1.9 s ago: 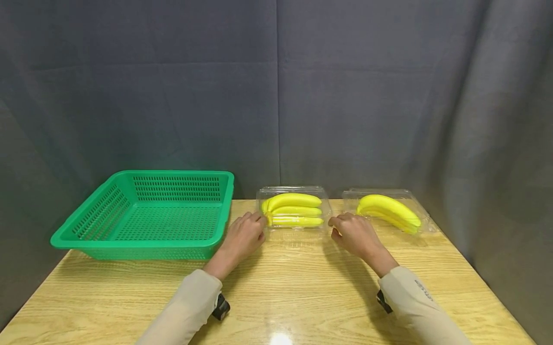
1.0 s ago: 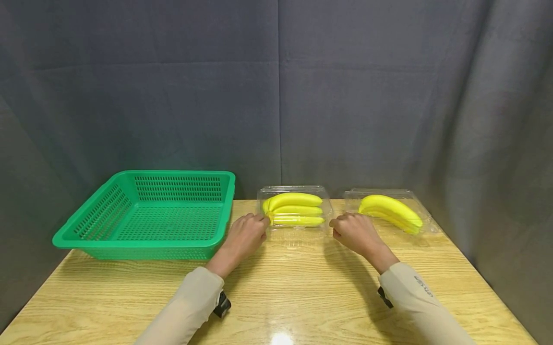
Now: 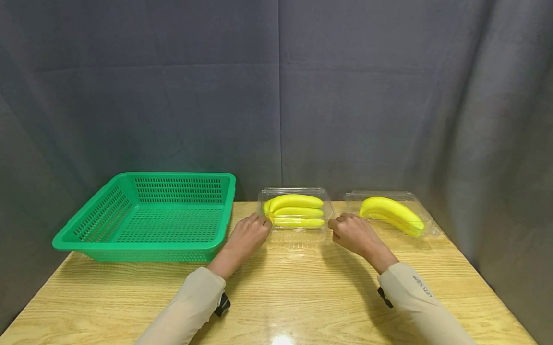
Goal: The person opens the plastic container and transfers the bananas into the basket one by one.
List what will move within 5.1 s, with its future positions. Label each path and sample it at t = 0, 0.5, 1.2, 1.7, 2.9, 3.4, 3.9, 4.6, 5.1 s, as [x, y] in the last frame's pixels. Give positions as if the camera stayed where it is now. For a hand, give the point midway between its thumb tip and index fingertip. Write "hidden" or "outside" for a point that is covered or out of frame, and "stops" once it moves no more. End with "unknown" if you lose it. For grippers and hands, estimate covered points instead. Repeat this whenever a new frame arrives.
left hand: [266, 222] [267, 222] [267, 221] [267, 220] [267, 219] [267, 218] [267, 217] [271, 214] [270, 206]
right hand: [337, 227] [335, 226] [332, 227] [332, 227] [336, 226] [336, 224] [332, 221] [332, 216] [332, 209]

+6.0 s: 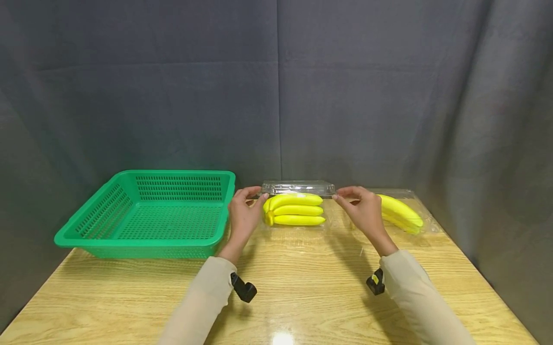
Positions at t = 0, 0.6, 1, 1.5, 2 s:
left hand: [267, 190] [263, 183] [261, 179] [253, 165] [252, 159]
right hand: [333, 193] [334, 185] [335, 180] [342, 169] [344, 165]

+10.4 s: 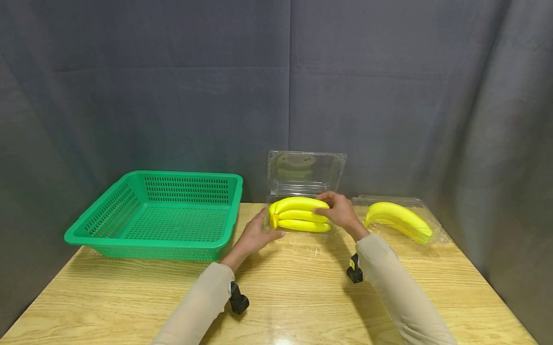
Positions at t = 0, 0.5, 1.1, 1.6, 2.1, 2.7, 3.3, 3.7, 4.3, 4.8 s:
bunch of three yellow bananas: [300, 215] [300, 215] [301, 214] [302, 212] [304, 210] [307, 207] [308, 207] [311, 205] [315, 201] [313, 199]
right hand: [314, 203] [314, 204] [314, 204] [315, 202] [318, 199] [321, 196] [323, 196] [326, 194] [330, 191] [329, 190]

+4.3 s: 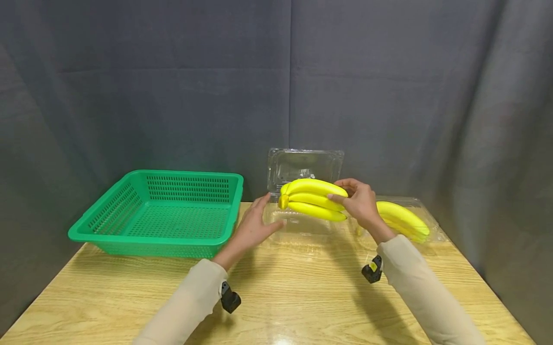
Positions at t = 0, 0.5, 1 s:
left hand: [279, 204] [269, 196] [245, 189]

